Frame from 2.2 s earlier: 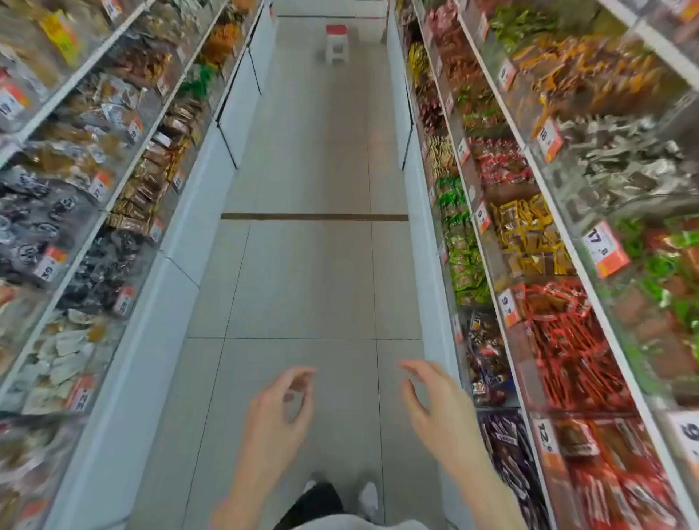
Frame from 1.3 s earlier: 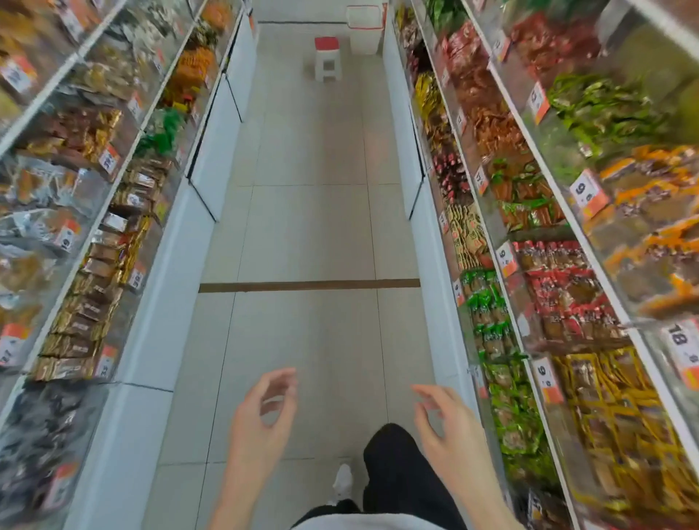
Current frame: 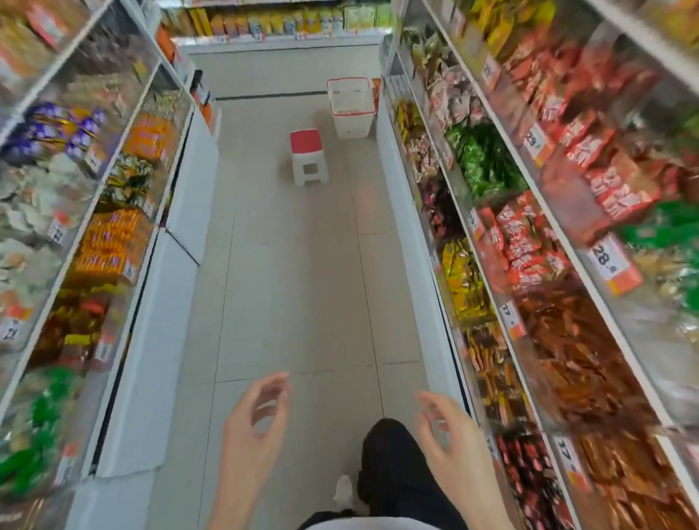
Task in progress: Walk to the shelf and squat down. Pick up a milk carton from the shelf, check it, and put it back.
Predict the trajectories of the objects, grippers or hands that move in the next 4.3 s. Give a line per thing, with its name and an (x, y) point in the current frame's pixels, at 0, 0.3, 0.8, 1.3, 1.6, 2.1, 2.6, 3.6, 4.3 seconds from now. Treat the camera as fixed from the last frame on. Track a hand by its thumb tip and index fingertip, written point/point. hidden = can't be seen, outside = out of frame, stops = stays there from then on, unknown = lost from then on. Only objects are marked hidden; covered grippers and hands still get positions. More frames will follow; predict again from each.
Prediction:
left hand: (285, 396)/(291, 383) (311, 238)/(316, 227) (323, 107)/(326, 98) (325, 18)/(327, 8) outside outside (377, 2)/outside (380, 69)/(384, 67) (384, 67)/(386, 64)
right hand: (419, 422)/(413, 398) (405, 259)/(402, 246) (384, 105)/(380, 98) (377, 39)/(374, 31) (380, 11)/(377, 3) outside (390, 18)/(395, 16) (383, 81)/(385, 78) (384, 79)/(389, 80)

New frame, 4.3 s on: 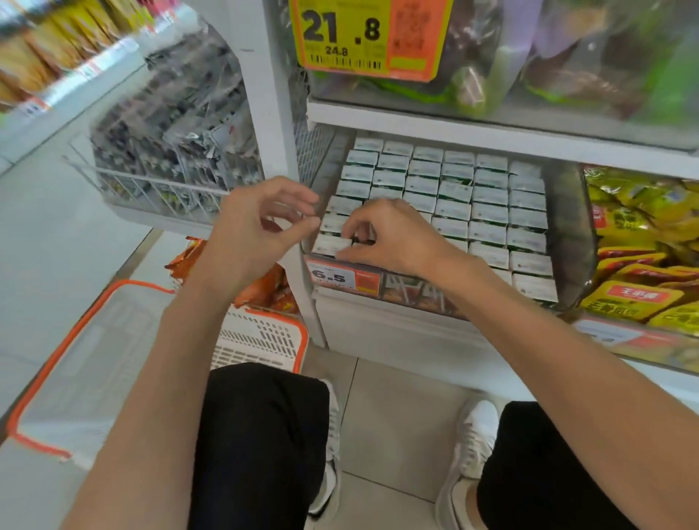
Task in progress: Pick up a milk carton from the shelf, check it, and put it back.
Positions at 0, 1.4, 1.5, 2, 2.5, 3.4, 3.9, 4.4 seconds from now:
small green and white drink carton: (331, 247) (391, 226) (393, 226) (383, 248) (403, 239) (400, 238) (402, 239) (410, 234)
left hand: (318, 223)/(315, 202) (375, 213)/(387, 211) (369, 212)/(388, 209) (377, 241)/(390, 223) (398, 250)/(389, 216) (402, 231)/(402, 214) (397, 239)/(384, 212) (399, 250)/(399, 214)
right hand: (337, 255)/(345, 236) (415, 217)/(419, 210) (418, 217)/(418, 213) (387, 247)/(394, 232) (422, 244)/(415, 231) (414, 241)/(414, 213) (405, 254)/(402, 230) (416, 256)/(418, 215)

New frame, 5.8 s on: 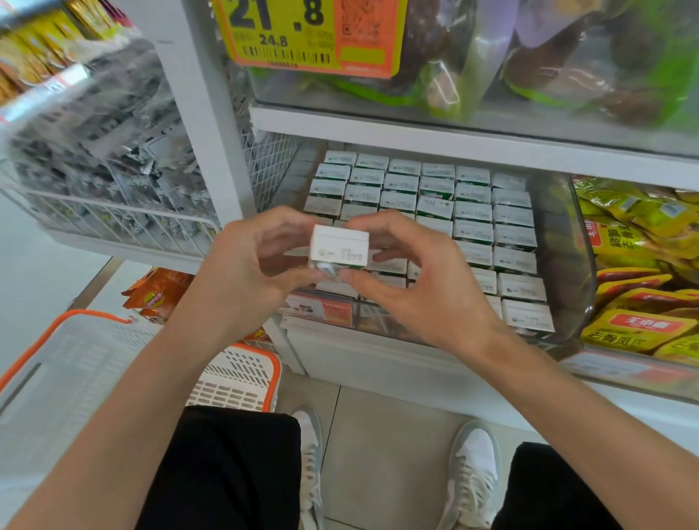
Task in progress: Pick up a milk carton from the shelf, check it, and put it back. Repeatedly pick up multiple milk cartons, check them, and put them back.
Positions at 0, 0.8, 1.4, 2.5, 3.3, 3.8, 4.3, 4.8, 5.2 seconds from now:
small green and white drink carton: (339, 251) (295, 274) (303, 273) stops
small green and white drink carton: hidden (334, 286) (340, 281) (362, 251) (381, 246) (372, 240) (374, 238) (386, 253) (392, 254)
left hand: (331, 275)/(332, 229) (281, 280)/(285, 247) (303, 276)/(308, 251) (348, 257)/(361, 228) (366, 259)/(365, 235) (372, 249)/(361, 211) (370, 243)/(365, 213) (379, 267)/(375, 226) (383, 262)/(382, 217)
right hand: (346, 273)/(350, 229) (319, 270)/(308, 257) (345, 292)/(342, 263) (376, 237)/(381, 217) (395, 260)/(393, 248) (388, 259)/(389, 236) (391, 260)/(390, 221) (388, 249)/(377, 234) (403, 227)/(395, 230)

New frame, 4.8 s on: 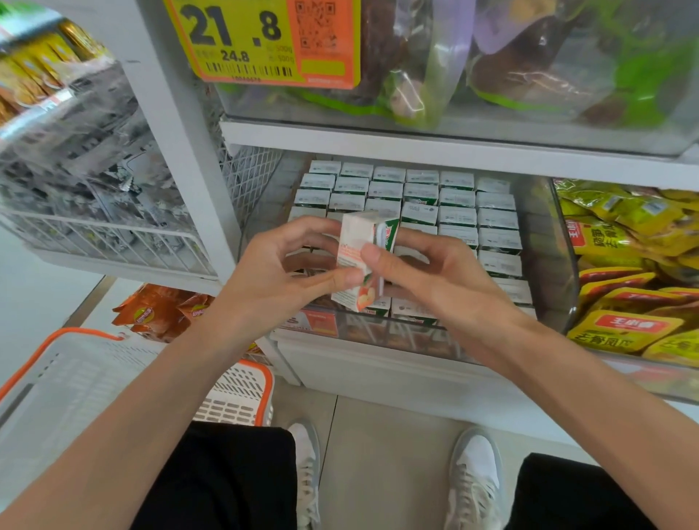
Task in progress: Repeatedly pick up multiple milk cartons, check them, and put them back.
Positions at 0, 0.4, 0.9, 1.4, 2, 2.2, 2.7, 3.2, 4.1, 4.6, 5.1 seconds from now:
small green and white drink carton: (364, 261) (371, 262) (356, 259) (364, 250) (377, 252) (387, 250) (356, 246) (336, 259) (316, 290) (332, 295) (332, 295)
small green and white drink carton: (377, 305) (377, 305) (377, 305) (377, 305) (377, 305) (377, 305) (377, 305) hidden hidden (368, 297) (372, 274)
left hand: (357, 276)/(353, 235) (360, 271)/(360, 225) (359, 276)/(350, 224) (343, 273)/(338, 230) (339, 240)/(365, 211) (347, 243)/(371, 212) (359, 282)/(351, 229) (355, 292)/(346, 231) (306, 301)/(306, 246) (328, 292)/(335, 259) (345, 264)/(362, 241)
right hand: (364, 257)/(355, 243) (381, 234)/(374, 237) (366, 246)/(368, 224) (373, 275)/(376, 226) (395, 230)/(380, 236) (396, 231)/(377, 250) (371, 242)/(379, 204) (349, 292)/(340, 225) (327, 297)/(317, 283) (373, 311)/(370, 278) (381, 261)/(384, 244)

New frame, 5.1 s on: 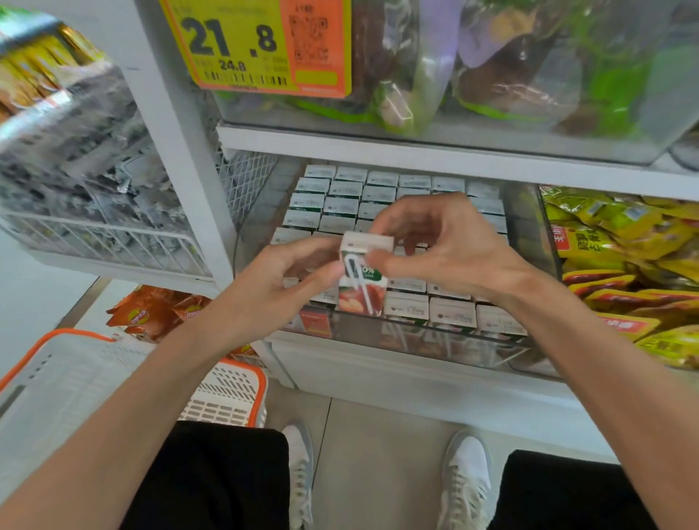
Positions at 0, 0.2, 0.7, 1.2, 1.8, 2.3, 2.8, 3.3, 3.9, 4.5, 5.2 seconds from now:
small green and white drink carton: (364, 274) (375, 272) (366, 260) (366, 265) (361, 264) (376, 268) (382, 286) (354, 287) (379, 258) (391, 263) (362, 281)
left hand: (338, 265)/(355, 243) (344, 271)/(357, 250) (336, 252)/(349, 240) (347, 248)/(370, 243) (355, 266)/(354, 238) (357, 262)/(368, 237) (374, 278)/(385, 257) (360, 264)/(343, 250) (363, 280)/(366, 228) (354, 244)/(374, 221) (353, 296)/(359, 253)
right hand: (373, 262)/(376, 246) (386, 252)/(388, 227) (387, 271)/(386, 256) (368, 278)/(364, 249) (373, 270)/(373, 247) (394, 264)/(385, 259) (397, 290)/(398, 266) (364, 289)/(357, 269) (394, 279)/(394, 230) (401, 239)/(382, 254) (376, 281)/(382, 248)

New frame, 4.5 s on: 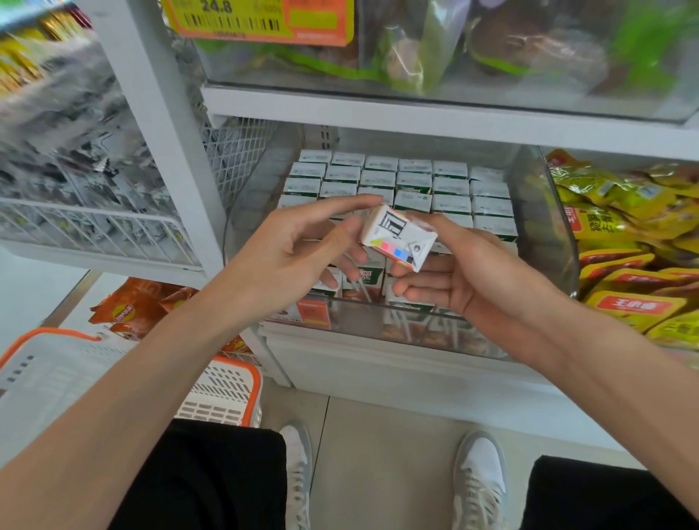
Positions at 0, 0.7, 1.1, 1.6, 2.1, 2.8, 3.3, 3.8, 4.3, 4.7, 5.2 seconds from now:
small green and white drink carton: (398, 238) (366, 258) (358, 282) (374, 289) (374, 289) (374, 289) (374, 289) hidden hidden hidden hidden
small green and white drink carton: (410, 297) (410, 297) (410, 297) (410, 297) (415, 289) (412, 236) (400, 244) (405, 244) (390, 252) (403, 243) (395, 254)
left hand: (355, 221)/(376, 198) (354, 280)/(360, 235) (342, 306)/(356, 261) (356, 280)/(365, 262) (360, 287)/(370, 270) (386, 236)/(402, 228) (369, 248)/(385, 228) (377, 249)/(392, 236) (379, 257)/(386, 233) (370, 247)/(377, 233) (383, 252)/(392, 226)
right hand: (406, 218)/(384, 235) (379, 263)/(385, 227) (376, 296)/(367, 270) (418, 307)/(410, 275) (422, 301)/(415, 278) (449, 233)/(446, 211) (430, 251)/(421, 250) (425, 252)/(424, 242) (416, 265)/(415, 253) (429, 249)/(427, 242) (411, 275)/(408, 238)

